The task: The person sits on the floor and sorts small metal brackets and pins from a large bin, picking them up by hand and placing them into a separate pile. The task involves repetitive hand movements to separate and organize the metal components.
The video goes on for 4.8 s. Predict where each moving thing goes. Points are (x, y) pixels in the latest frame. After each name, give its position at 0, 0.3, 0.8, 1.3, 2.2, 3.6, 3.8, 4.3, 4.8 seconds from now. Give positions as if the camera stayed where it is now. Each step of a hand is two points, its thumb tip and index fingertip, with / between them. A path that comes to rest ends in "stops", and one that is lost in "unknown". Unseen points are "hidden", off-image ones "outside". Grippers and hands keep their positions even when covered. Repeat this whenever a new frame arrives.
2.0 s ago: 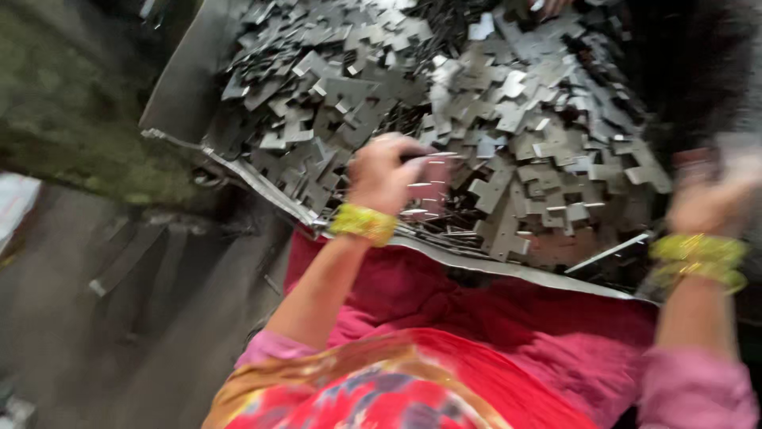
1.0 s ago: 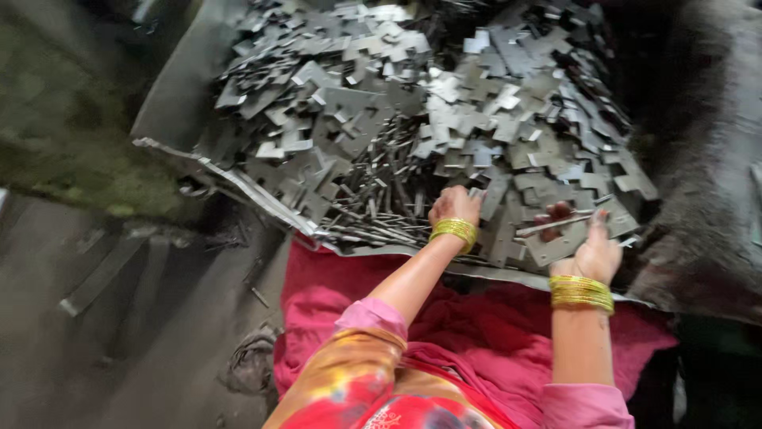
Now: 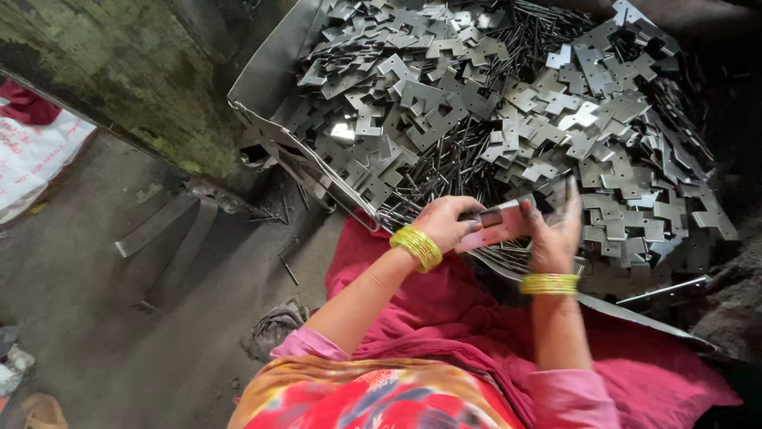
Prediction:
steel hinge plate: (500, 224) (544, 235) outside hidden hidden hidden hidden hidden hidden
steel hinge plate: hidden hidden hidden (544, 200) (638, 241) (655, 225) outside hidden hidden
steel hinge plate: hidden hidden hidden hidden hidden hidden hidden (519, 240) (537, 230)
left hand: (483, 229)/(486, 219) (435, 163)/(427, 167) (432, 154)/(429, 154) (433, 229)/(442, 213) (506, 154)/(474, 133) (428, 109)/(423, 116) (436, 128)/(435, 121) (501, 241)/(486, 216) (457, 172)/(452, 170)
right hand: (519, 211)/(539, 186) (564, 245)/(569, 238) outside (525, 208)/(522, 185) (648, 224)/(643, 213) (657, 246)/(683, 246) outside (530, 224)/(520, 216) (501, 211)/(500, 211)

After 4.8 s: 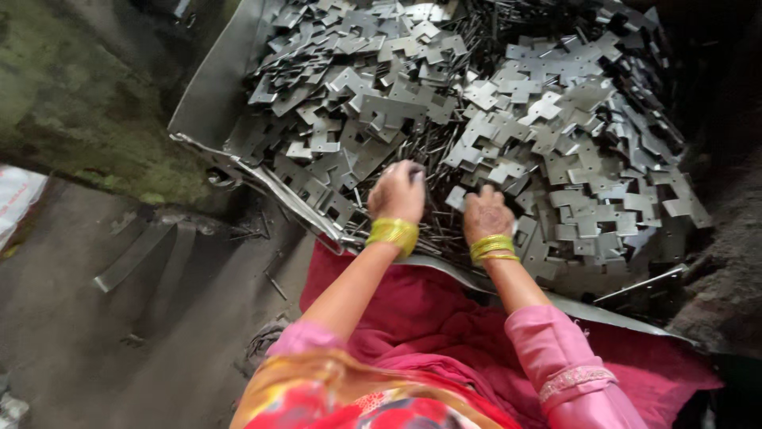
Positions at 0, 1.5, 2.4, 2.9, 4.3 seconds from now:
steel hinge plate: (510, 224) (491, 214) outside hidden hidden
steel hinge plate: hidden hidden (395, 129) (524, 226) (474, 173)
left hand: (419, 176)/(414, 173) (476, 218)/(463, 203) (385, 144)/(379, 138) (497, 276)/(504, 256) (341, 194)/(343, 187)
right hand: (471, 209)/(471, 208) (494, 202)/(484, 200) outside (527, 212)/(509, 204) (465, 197)/(466, 198)

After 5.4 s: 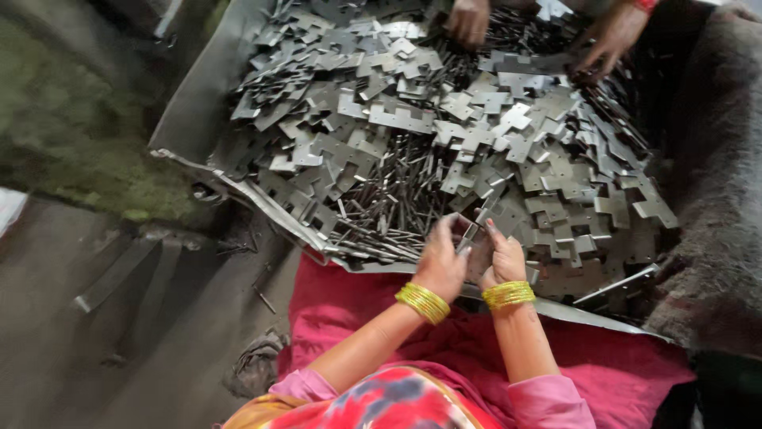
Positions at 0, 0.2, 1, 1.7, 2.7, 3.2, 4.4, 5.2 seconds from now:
steel hinge plate: (481, 236) (462, 231) outside hidden hidden hidden hidden hidden
steel hinge plate: hidden hidden (379, 108) (443, 175) (502, 227) (441, 219) (427, 255) hidden
left hand: (473, 249)/(459, 218) (449, 247)/(443, 229) (385, 129)/(385, 128) (389, 260)/(390, 244) (426, 181)/(420, 182) (428, 240)/(421, 228) (423, 237)/(425, 224) (478, 200)/(477, 187)
right hand: (493, 217)/(476, 212) (470, 212)/(463, 205) outside (443, 186)/(446, 190) (502, 212)/(499, 206) (441, 210)/(433, 206) (437, 266)/(428, 246) (572, 220)/(568, 217)

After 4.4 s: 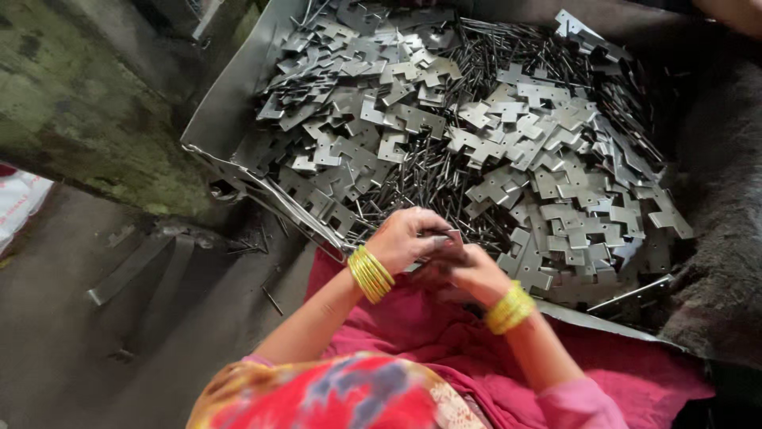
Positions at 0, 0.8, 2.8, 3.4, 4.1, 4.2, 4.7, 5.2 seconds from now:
steel hinge plate: hidden hidden (426, 192) (486, 185) (507, 192) (552, 195) (502, 234) (504, 227)
left hand: (438, 234)/(440, 221) (491, 203)/(490, 190) (413, 204)/(417, 191) (304, 254)/(308, 243) (446, 177)/(456, 163) (469, 165)/(486, 143) (432, 166)/(421, 157) (469, 174)/(471, 173)
right hand: (449, 265)/(440, 246) (585, 225)/(581, 222) unknown

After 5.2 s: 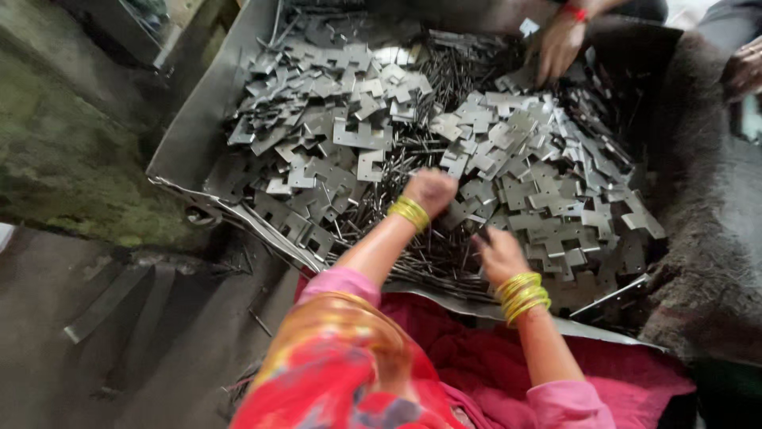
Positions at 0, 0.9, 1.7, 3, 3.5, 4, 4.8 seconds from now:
steel hinge plate: (481, 236) (497, 235) (420, 252) hidden hidden hidden hidden
steel hinge plate: hidden hidden hidden (453, 196) (510, 243) (467, 264) (491, 225)
left hand: (443, 185)/(444, 183) (353, 229)/(345, 216) (406, 250)/(407, 240) (344, 225)/(344, 217) (444, 208)/(437, 205) (415, 228)/(412, 223) (379, 149)/(377, 153)
right hand: (478, 233)/(477, 231) (483, 235)/(482, 232) (434, 243)/(447, 215) (442, 220)/(435, 215) (511, 234)/(522, 238) (468, 241)/(462, 235) (503, 235)/(508, 230)

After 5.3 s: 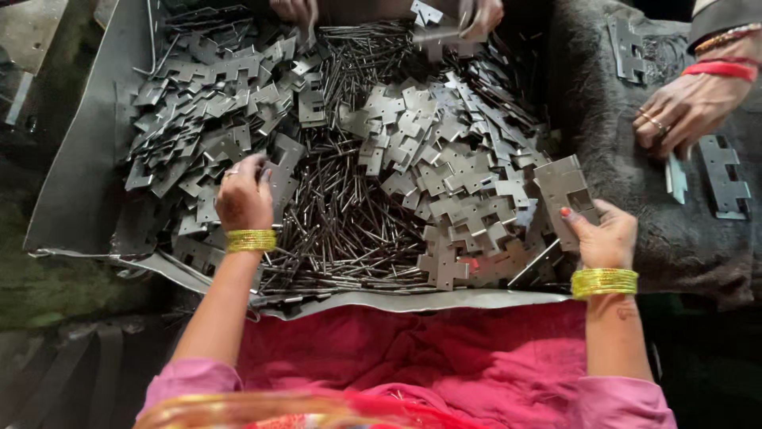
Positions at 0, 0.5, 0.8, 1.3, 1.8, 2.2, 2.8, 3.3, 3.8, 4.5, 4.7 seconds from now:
steel hinge plate: (567, 200) (620, 161) hidden hidden hidden hidden hidden hidden hidden hidden hidden
steel hinge plate: (281, 169) (395, 240) (409, 236) (377, 203) (504, 235) (405, 255) (379, 239) (487, 222) (656, 92) hidden hidden
steel hinge plate: hidden hidden hidden hidden hidden hidden hidden hidden (260, 191) (398, 189) (373, 186)
left hand: (266, 174)/(258, 161) (378, 240)/(371, 220) (373, 256)/(357, 242) (307, 251)/(301, 245) (390, 193)/(387, 193) (333, 243)/(337, 242) (366, 259)/(363, 253) (248, 206)/(255, 219) (260, 204)/(255, 195) (296, 314)/(292, 294) (260, 319)/(251, 304)
right hand: (572, 206)/(582, 195) (558, 178)/(561, 175) (402, 213)/(392, 209) (388, 209)/(391, 212) (508, 208)/(501, 207) (407, 238)/(396, 232) (381, 221)/(388, 204) (496, 232)/(503, 216) (665, 103)/(693, 101) (388, 201)/(389, 178) (365, 196)/(368, 194)

